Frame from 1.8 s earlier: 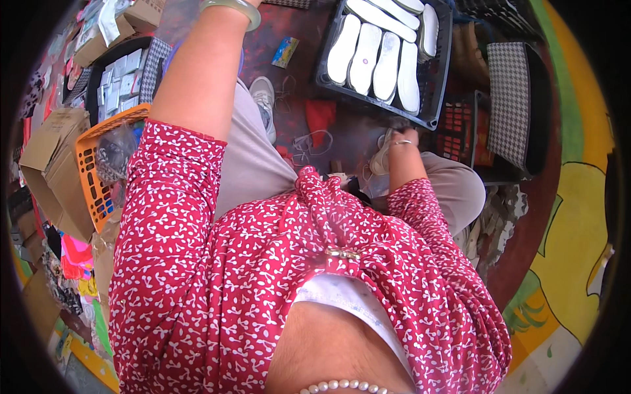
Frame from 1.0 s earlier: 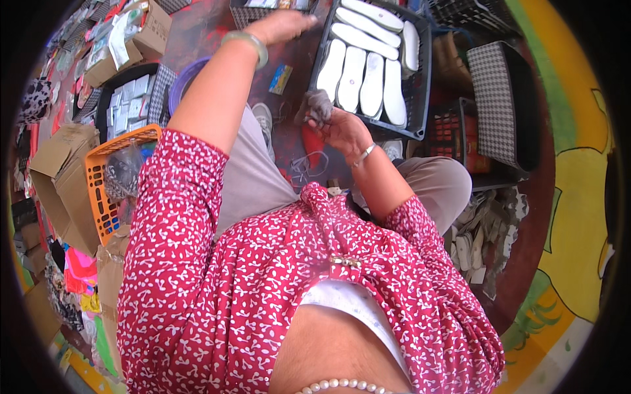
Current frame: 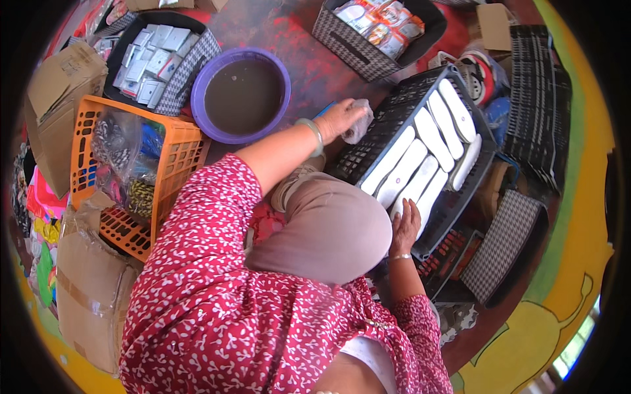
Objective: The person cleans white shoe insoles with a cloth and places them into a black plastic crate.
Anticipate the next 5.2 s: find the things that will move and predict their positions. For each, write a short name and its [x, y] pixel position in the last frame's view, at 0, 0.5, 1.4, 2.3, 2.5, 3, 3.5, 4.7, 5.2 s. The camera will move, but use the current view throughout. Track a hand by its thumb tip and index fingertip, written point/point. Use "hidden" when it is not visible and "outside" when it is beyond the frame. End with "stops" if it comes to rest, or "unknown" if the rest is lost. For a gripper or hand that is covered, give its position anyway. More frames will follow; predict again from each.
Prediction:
grey cleaning cloth: [359, 120] [394, 103] [389, 93] [406, 64] [434, 58] [431, 63] [392, 88] [403, 78] [407, 78]
left hand: [364, 110]/[365, 109] [389, 117]/[397, 102] [385, 102]/[391, 96] [408, 67]/[413, 66] [433, 67]/[438, 62] [425, 73]/[430, 70] [390, 97]/[394, 92] [394, 88]/[408, 82] [400, 87]/[408, 81]
right hand: [397, 214]/[405, 201] [397, 194]/[400, 182] stops

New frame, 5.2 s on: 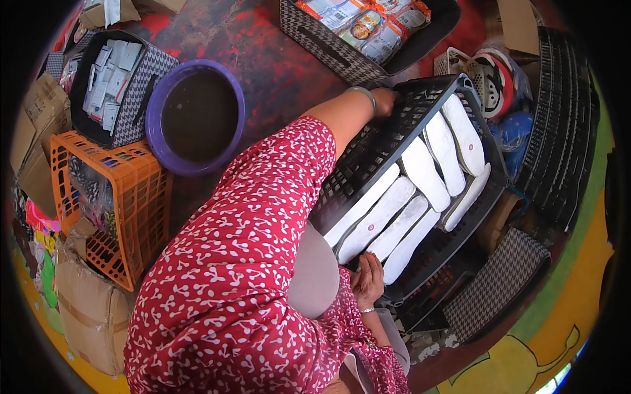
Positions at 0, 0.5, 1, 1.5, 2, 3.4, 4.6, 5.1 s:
grey cleaning cloth: [396, 98] [370, 108] [391, 97] [384, 109] [360, 128] [197, 127] [190, 130] [180, 138]
left hand: [385, 111]/[399, 101] [361, 119]/[375, 112] [377, 114]/[391, 111] [377, 124]/[384, 120] [349, 147]/[367, 144] [190, 130]/[188, 122] [187, 124]/[186, 115] [170, 136]/[174, 129]
right hand: [361, 269]/[364, 257] [356, 274]/[360, 262] [360, 269]/[362, 257] [357, 273]/[359, 261] [353, 275]/[356, 263] [349, 289]/[349, 277] stops

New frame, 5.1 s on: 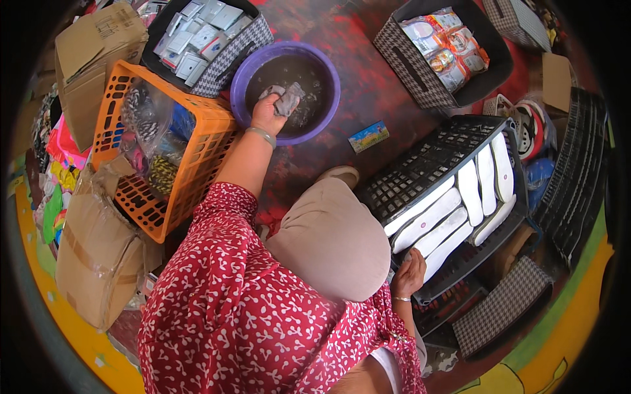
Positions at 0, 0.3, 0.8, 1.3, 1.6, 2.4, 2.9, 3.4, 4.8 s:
grey cleaning cloth: [286, 98] [284, 97] [298, 101] [283, 96] [284, 102] [297, 80] [290, 80] [288, 87] [419, 147]
left hand: [277, 93]/[281, 88] [276, 85]/[280, 82] [294, 95]/[293, 93] [276, 85]/[276, 84] [281, 78]/[278, 82] [292, 76]/[294, 71] [286, 66]/[292, 63] [285, 64]/[284, 72] [419, 151]/[421, 151]

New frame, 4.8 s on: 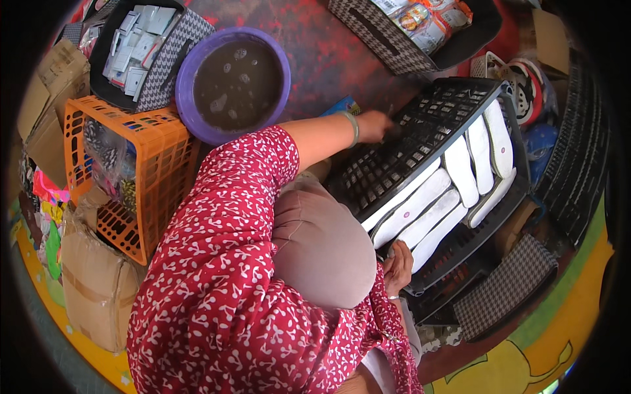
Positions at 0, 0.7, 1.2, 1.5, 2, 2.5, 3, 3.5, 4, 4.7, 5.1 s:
grey cleaning cloth: [393, 128] [414, 120] [411, 115] [445, 124] [444, 103] [443, 102] [424, 140] [428, 132] [420, 131] [410, 147] [403, 129]
left hand: [393, 134]/[397, 132] [407, 130]/[412, 124] [402, 123]/[412, 117] [436, 126]/[446, 121] [438, 104]/[446, 101] [433, 110]/[440, 106] [410, 149]/[423, 147] [420, 134]/[432, 131] [397, 140]/[414, 135] [396, 156]/[408, 153] [394, 142]/[406, 137]
right hand: [396, 255]/[397, 245] [392, 257]/[394, 247] [393, 255]/[394, 244] [392, 255]/[394, 244] [395, 253]/[396, 242] [391, 255]/[393, 244] [394, 253]/[395, 242] [394, 252]/[396, 242] [392, 258]/[393, 248] [385, 266]/[387, 257] [390, 255]/[391, 244]

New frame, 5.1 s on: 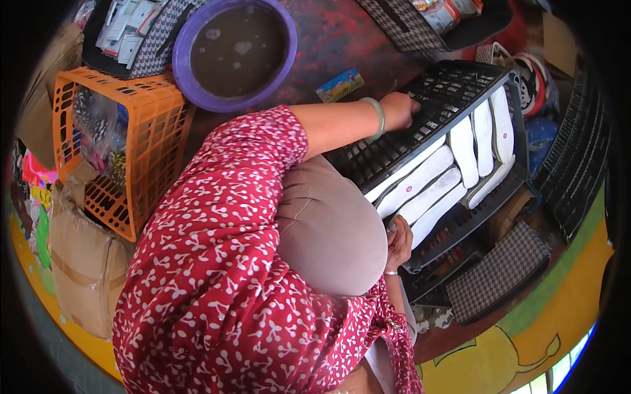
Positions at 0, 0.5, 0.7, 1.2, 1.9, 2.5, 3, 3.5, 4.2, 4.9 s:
grey cleaning cloth: [414, 105] [419, 131] [417, 135] [413, 133] [384, 103] [415, 142] [417, 136] [408, 141] [409, 123] [410, 107]
left hand: [405, 117]/[416, 113] [393, 143]/[409, 139] [397, 144]/[410, 139] [394, 139]/[407, 135] [375, 106]/[380, 105] [399, 151]/[406, 148] [395, 150]/[405, 146] [389, 146]/[404, 144] [386, 117]/[389, 115] [401, 112]/[412, 110]

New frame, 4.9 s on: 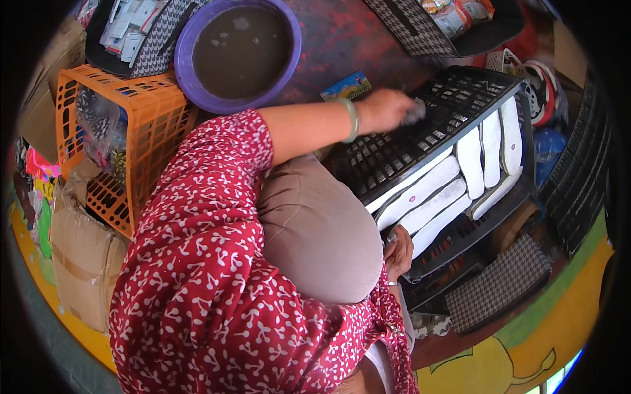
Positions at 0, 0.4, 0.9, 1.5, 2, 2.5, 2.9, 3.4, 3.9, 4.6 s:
grey cleaning cloth: [415, 111] [432, 120] [403, 130] [385, 113] [392, 105] hidden hidden hidden [391, 109] [403, 142]
left hand: [406, 116]/[417, 114] [425, 113]/[435, 114] [391, 141]/[401, 138] [386, 119]/[384, 120] [394, 110]/[394, 109] [392, 106]/[389, 100] [397, 104]/[391, 104] [410, 100]/[405, 96] [392, 121]/[389, 115] [389, 152]/[395, 149]

